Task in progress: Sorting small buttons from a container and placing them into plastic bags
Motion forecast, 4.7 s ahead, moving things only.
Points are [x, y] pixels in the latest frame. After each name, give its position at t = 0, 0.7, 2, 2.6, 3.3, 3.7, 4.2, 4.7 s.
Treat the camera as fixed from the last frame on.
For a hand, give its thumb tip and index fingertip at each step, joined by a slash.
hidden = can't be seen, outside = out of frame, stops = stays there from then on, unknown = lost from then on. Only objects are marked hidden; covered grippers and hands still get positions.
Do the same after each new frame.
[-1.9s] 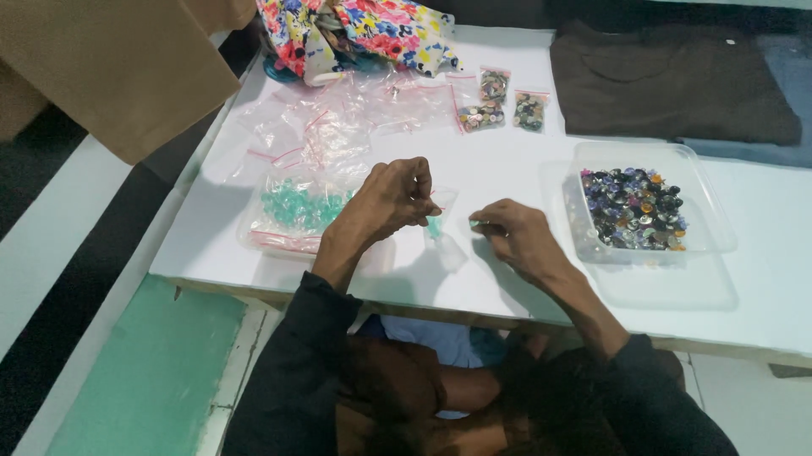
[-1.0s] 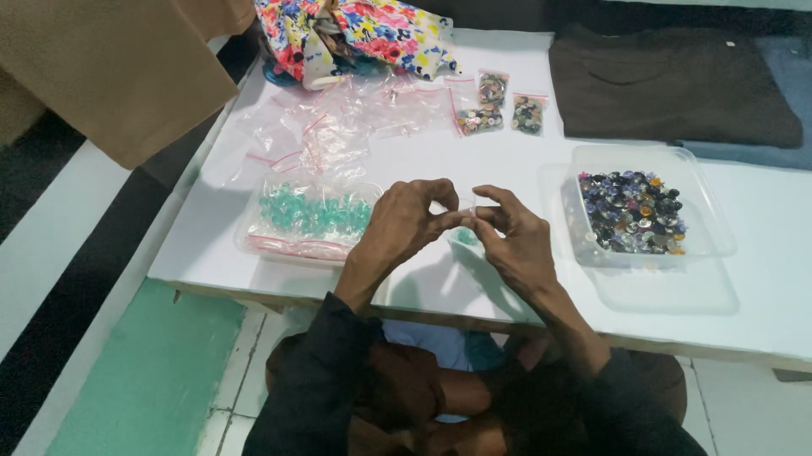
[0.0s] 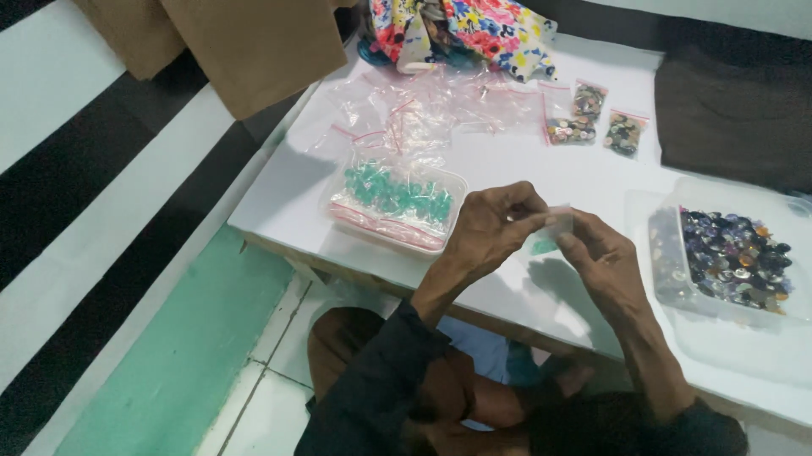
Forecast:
small zip bag of teal buttons: [548, 234] [429, 205] [427, 202] [438, 205] stops
left hand: [550, 218]/[548, 214] [431, 230]/[421, 218] [435, 251]/[429, 233] [433, 247]/[417, 219] [685, 282]/[690, 278] [682, 267]/[689, 265] [725, 235]/[749, 228] [699, 242]/[771, 218]
right hand: [560, 233]/[555, 213] [440, 185]/[440, 173] [440, 223]/[444, 184] [488, 218]/[499, 191] [728, 297]/[729, 307] [780, 279]/[755, 262] [753, 275]/[725, 261] [743, 259]/[706, 262]

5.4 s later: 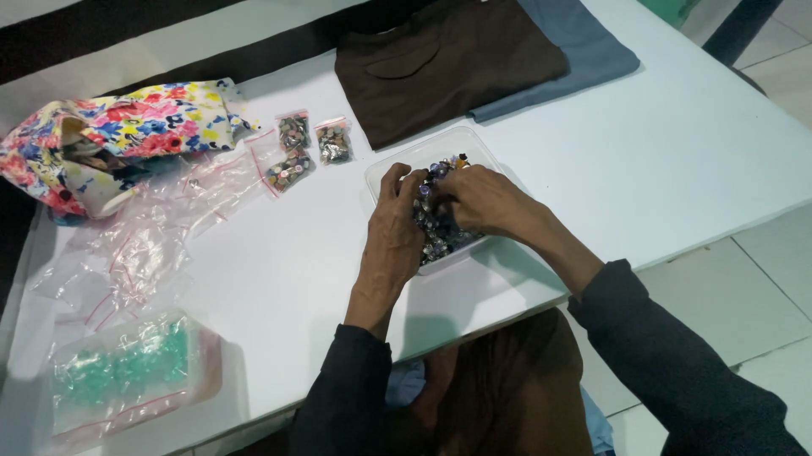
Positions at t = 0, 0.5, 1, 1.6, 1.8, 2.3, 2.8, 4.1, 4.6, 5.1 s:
left hand: [403, 223]/[426, 174] [425, 221]/[426, 176] [403, 218]/[425, 173] [411, 211]/[421, 177] [398, 212]/[410, 172] [407, 215]/[416, 177] [406, 198]/[414, 185] [415, 205]/[422, 210] [418, 185]/[428, 182] [415, 203]/[418, 203]
right hand: [453, 202]/[442, 208] [429, 229]/[453, 241] [462, 207]/[446, 203] [452, 189]/[439, 186] [457, 176]/[444, 171] [440, 197]/[432, 189] [459, 193]/[446, 190] [450, 199]/[446, 189] [447, 183]/[437, 180] [453, 212]/[443, 207]

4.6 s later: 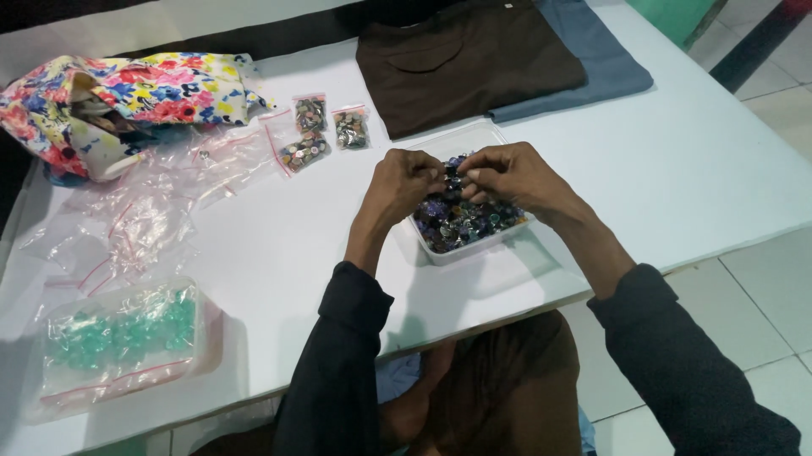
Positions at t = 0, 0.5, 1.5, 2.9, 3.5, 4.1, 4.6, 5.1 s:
bunch of purple buttons: hidden hidden hidden [452, 171] [338, 231] [320, 261] stops
left hand: [438, 175]/[447, 174] [428, 195]/[431, 196] [431, 190]/[443, 192] [457, 191]/[456, 164] [335, 237]/[328, 218] [323, 270]/[312, 246] [316, 269]/[307, 242] [318, 250]/[304, 237]
right hand: [469, 176]/[458, 172] [468, 207]/[457, 202] [467, 196]/[460, 192] [458, 189]/[451, 168] [344, 234]/[334, 224] [328, 263]/[320, 239] [331, 264]/[320, 243] [335, 279]/[326, 258]

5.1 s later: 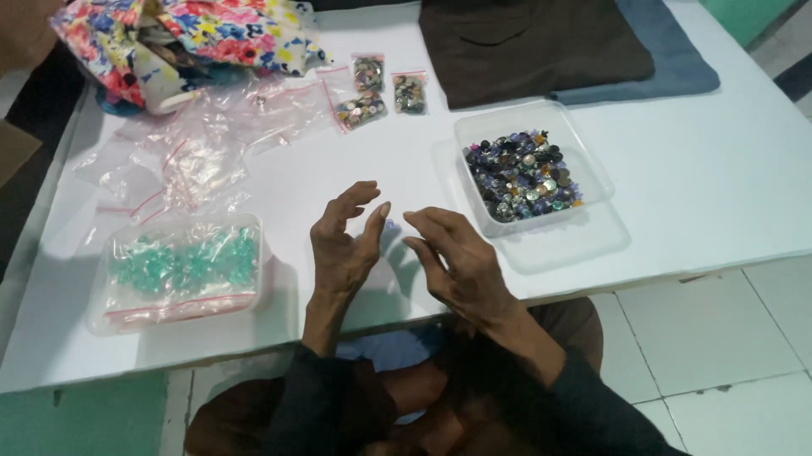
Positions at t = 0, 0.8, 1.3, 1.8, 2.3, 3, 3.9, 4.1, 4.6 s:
left hand: [388, 207]/[376, 191] [468, 166]/[487, 149] [480, 160]/[496, 136] [472, 164]/[493, 150] [471, 169]/[481, 160] [473, 168]/[481, 153] [479, 151]/[483, 136] stops
right hand: [407, 237]/[404, 214] [545, 193]/[544, 194] [499, 177]/[497, 176] [526, 154]/[504, 150] [508, 160]/[500, 158] [504, 162]/[499, 162] [476, 178]/[478, 176] [494, 172]/[491, 171] [483, 174]/[484, 175]

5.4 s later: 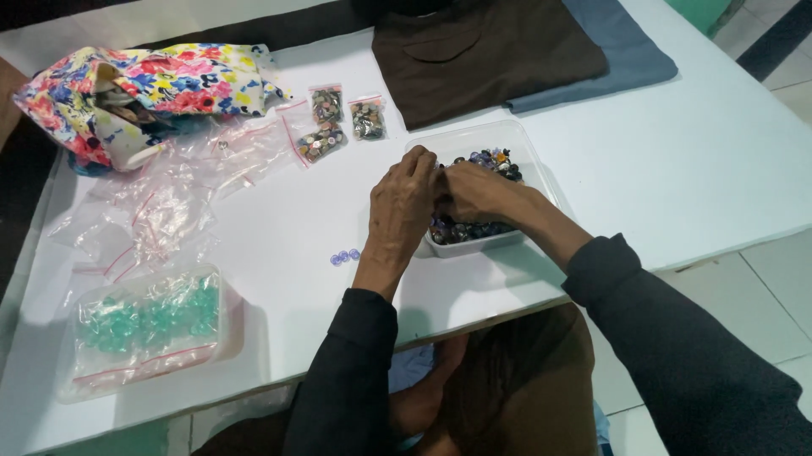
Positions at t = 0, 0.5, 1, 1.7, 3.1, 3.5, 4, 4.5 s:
bunch of purple buttons: hidden hidden [443, 185] [441, 187] [343, 259] stops
left hand: [439, 170]/[433, 162] [460, 178]/[454, 163] [457, 184]/[451, 176] [452, 189]/[448, 176] [346, 277]/[328, 248] [347, 277]/[337, 252] stops
right hand: [442, 211]/[447, 205] [460, 167]/[451, 172] [462, 172]/[454, 171] [463, 185]/[456, 164] [360, 272]/[355, 243] [356, 275]/[349, 249] stops

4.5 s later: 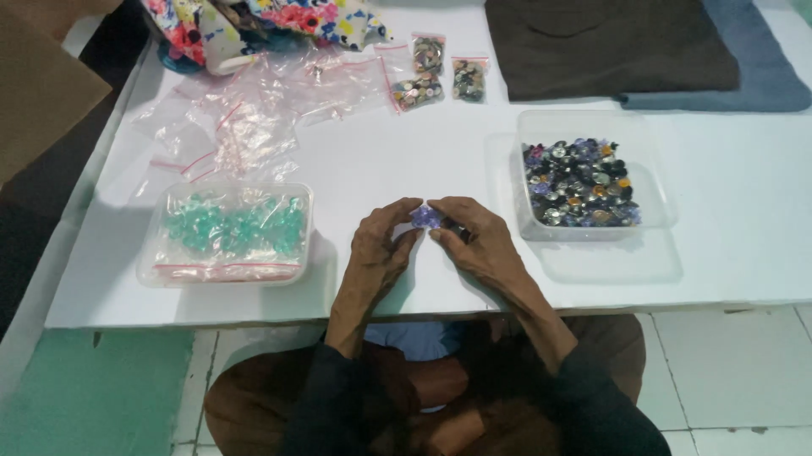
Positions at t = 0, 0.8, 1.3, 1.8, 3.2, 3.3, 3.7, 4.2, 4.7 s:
left hand: [418, 233]/[418, 203] [525, 184]/[542, 166] [529, 160]/[544, 154] [518, 170]/[549, 149] [540, 171]/[546, 164] [536, 171]/[544, 163] [534, 172]/[545, 161] [534, 173]/[546, 164] [546, 179]/[554, 168]
right hand: [434, 230]/[431, 205] [568, 184]/[561, 184] [568, 187]/[560, 184] [560, 185]/[560, 190] [550, 173]/[554, 170] [552, 171]/[554, 165] [571, 166]/[555, 161] [560, 178]/[550, 175] [572, 175]/[556, 166]

